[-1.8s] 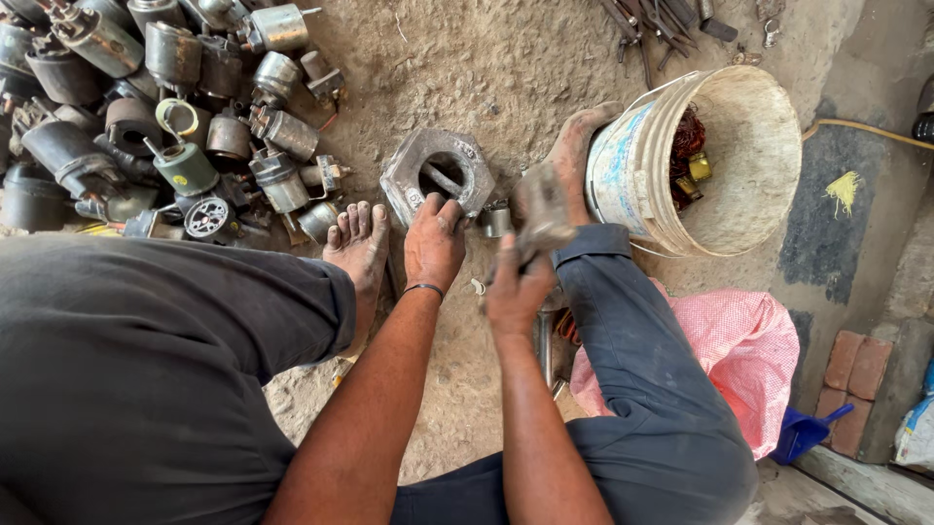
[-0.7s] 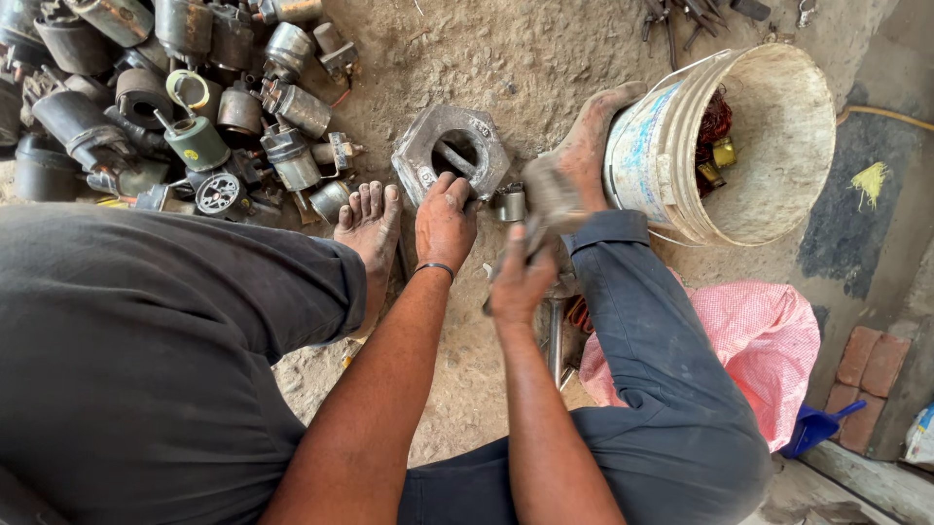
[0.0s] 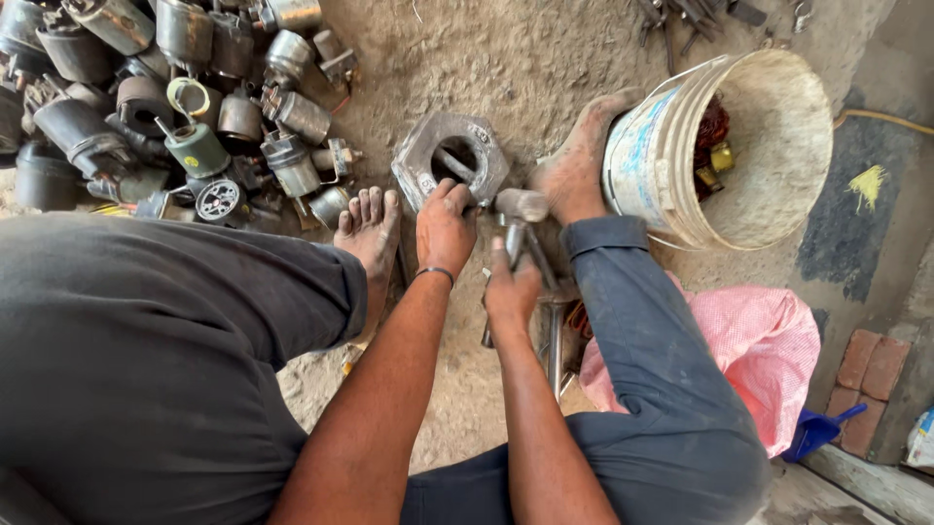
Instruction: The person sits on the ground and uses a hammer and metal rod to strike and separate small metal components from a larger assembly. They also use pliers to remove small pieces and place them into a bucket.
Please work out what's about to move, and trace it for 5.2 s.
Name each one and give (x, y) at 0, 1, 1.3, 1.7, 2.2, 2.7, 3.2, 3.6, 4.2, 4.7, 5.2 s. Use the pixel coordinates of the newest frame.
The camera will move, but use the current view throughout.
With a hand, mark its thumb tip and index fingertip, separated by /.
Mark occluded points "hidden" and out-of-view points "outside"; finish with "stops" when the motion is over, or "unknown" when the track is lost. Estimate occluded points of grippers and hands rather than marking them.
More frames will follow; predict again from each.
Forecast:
steel-handled hammer: (515, 236) (505, 234) (628, 212) (535, 229) (529, 221) (531, 217) (512, 233) (518, 235) (512, 225) (518, 222) (539, 209)
small dark motor part with metal terminals: (471, 211) (475, 210) (475, 212) (476, 206) (477, 207) (481, 206) (484, 205) stops
right hand: (494, 234)/(495, 257) (489, 238)/(491, 259) (573, 229)/(564, 237) (519, 232)/(511, 251) (512, 228)/(506, 251) (512, 228)/(513, 248) (496, 238)/(501, 259) (502, 237)/(497, 256) (497, 234)/(497, 256) (511, 227)/(508, 243) (525, 219)/(518, 239)

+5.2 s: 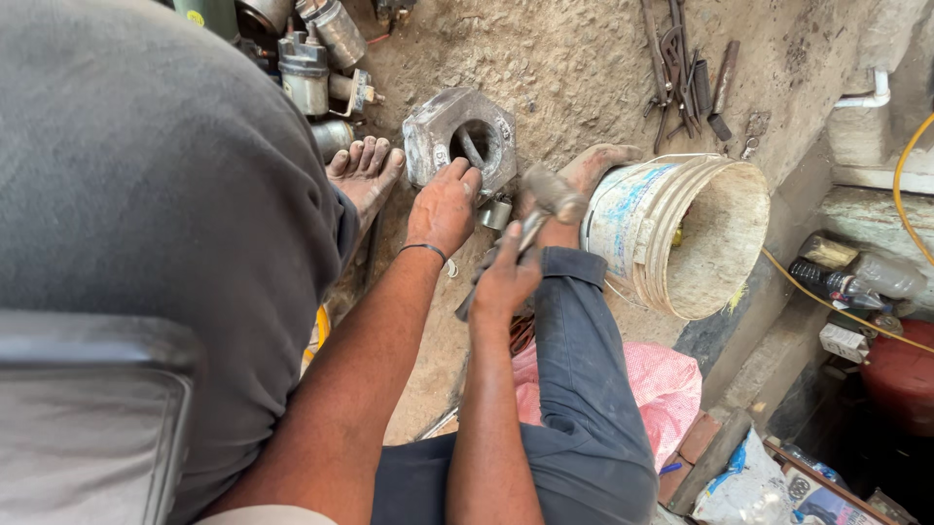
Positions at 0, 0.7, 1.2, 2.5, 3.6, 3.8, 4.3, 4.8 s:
steel-handled hammer: (533, 223) (510, 228) (504, 228) (600, 234) (573, 227) (505, 231) (453, 267) (459, 271)
small dark motor part with metal terminals: (483, 197) (480, 199) (479, 199) (476, 198) (473, 198) (471, 197) (524, 179) (567, 202)
left hand: (466, 195)/(470, 187) (471, 196)/(472, 186) (466, 199)/(470, 186) (474, 195)/(469, 186) (473, 195)/(465, 189) (473, 195)/(466, 189) (539, 179)/(531, 175) (574, 187)/(587, 184)
right hand: (518, 227)/(501, 243) (493, 229)/(481, 249) (486, 226)/(476, 248) (553, 241)/(543, 242) (537, 230)/(520, 242) (482, 231)/(470, 252) (437, 266)/(454, 274) (368, 251)/(373, 256)

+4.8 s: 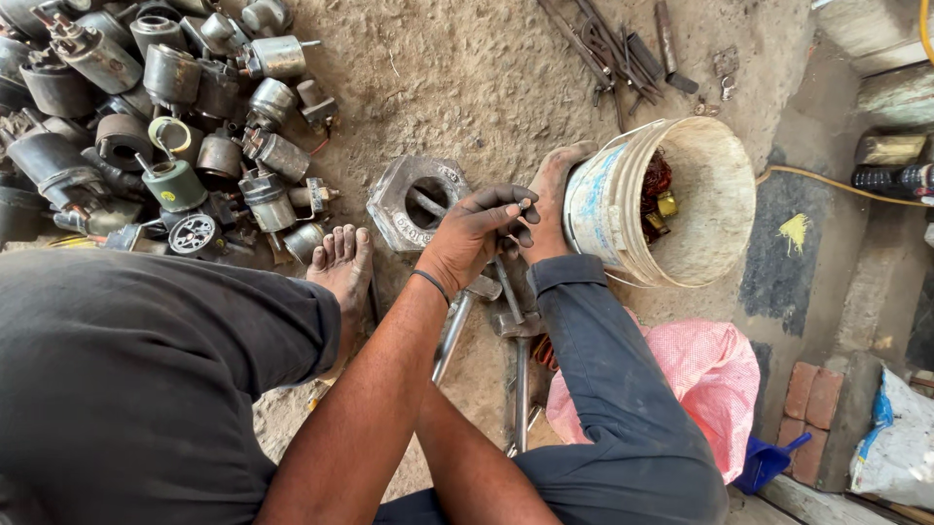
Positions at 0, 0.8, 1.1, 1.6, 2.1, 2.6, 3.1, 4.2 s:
small dark motor part with metal terminals: (517, 222) (503, 215) (499, 217) (487, 218) (483, 224) (487, 226) (567, 234) outside
left hand: (516, 207)/(530, 199) (496, 188)/(513, 192) (493, 190)/(511, 198) (484, 189)/(498, 201) (484, 203)/(494, 205) (483, 202)/(497, 209) (575, 207)/(592, 202) outside
right hand: (382, 321)/(390, 323) (392, 318)/(400, 320) (395, 316)/(402, 319) (411, 310)/(416, 311) (417, 335)/(423, 345) (362, 347)/(376, 346) (388, 375)/(402, 362) outside

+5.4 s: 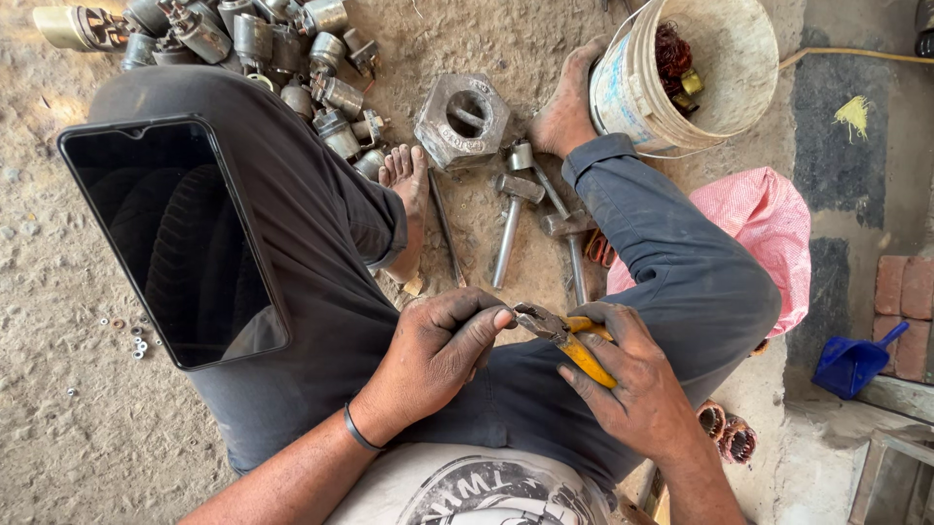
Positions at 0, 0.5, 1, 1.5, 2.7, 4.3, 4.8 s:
yellow-handled pliers: (569, 340) (577, 349) (557, 359) (561, 362) (569, 324) (546, 294) (548, 289)
small dark motor part with metal terminals: (504, 321) (511, 327) (506, 323) (507, 323) (503, 306) (408, 302) (439, 297)
left hand: (505, 317)/(509, 328) (516, 329)/(510, 325) (511, 316)/(496, 332) (504, 315)/(500, 344) (497, 304)/(519, 314) (413, 309)/(410, 308) unknown
right hand: (562, 372)/(572, 336) (571, 377)/(584, 348) (537, 389)/(550, 372) (539, 394)/(554, 381) (545, 353)/(543, 341) (525, 327)/(535, 306) (583, 310)/(569, 310)

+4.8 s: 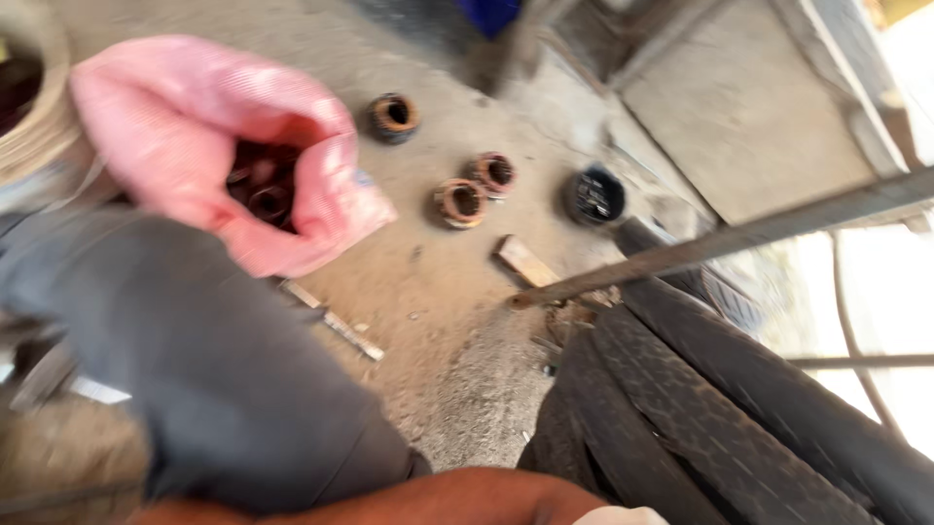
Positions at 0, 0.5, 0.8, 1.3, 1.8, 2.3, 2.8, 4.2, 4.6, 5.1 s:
steel-handled hammer: (80, 382) (80, 382) (80, 382) (80, 382) (80, 382) (159, 358) (80, 349) outside outside outside
yellow-handled pliers: outside outside (1, 524) outside stops
small dark motor part with metal terminals: outside outside outside outside (18, 404) outside outside outside outside outside
right hand: outside outside outside/(91, 491) outside (3, 379)/(17, 369) (166, 377)/(171, 335) (73, 373)/(109, 369) outside outside outside/(8, 373)

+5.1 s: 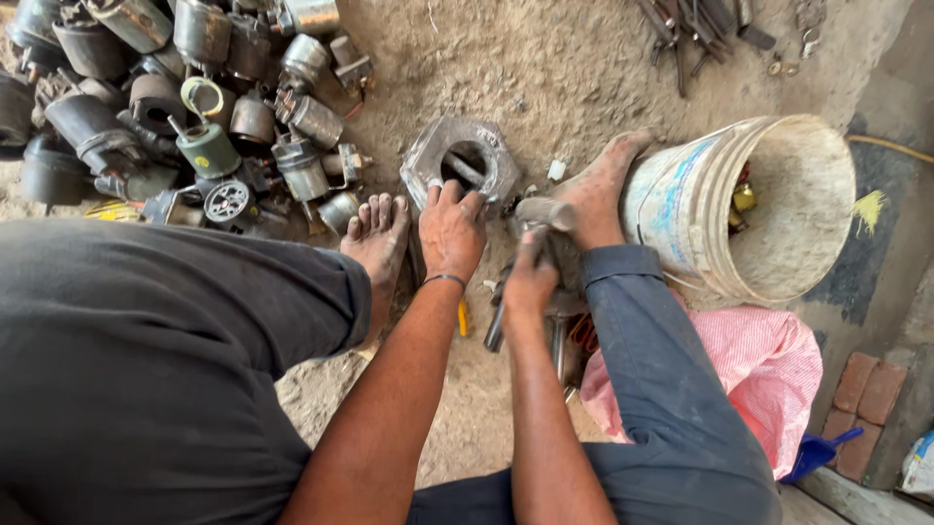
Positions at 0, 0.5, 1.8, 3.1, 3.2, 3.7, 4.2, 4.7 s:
steel-handled hammer: (533, 244) (519, 230) (521, 249) (499, 271) (498, 271) (499, 271) (496, 269) (631, 218)
right hand: (528, 226)/(517, 238) (517, 219)/(517, 224) (511, 247)/(500, 254) (490, 264)/(477, 284) (491, 264)/(478, 285) (491, 267)/(478, 286) (488, 265)/(476, 284) (602, 231)/(574, 242)

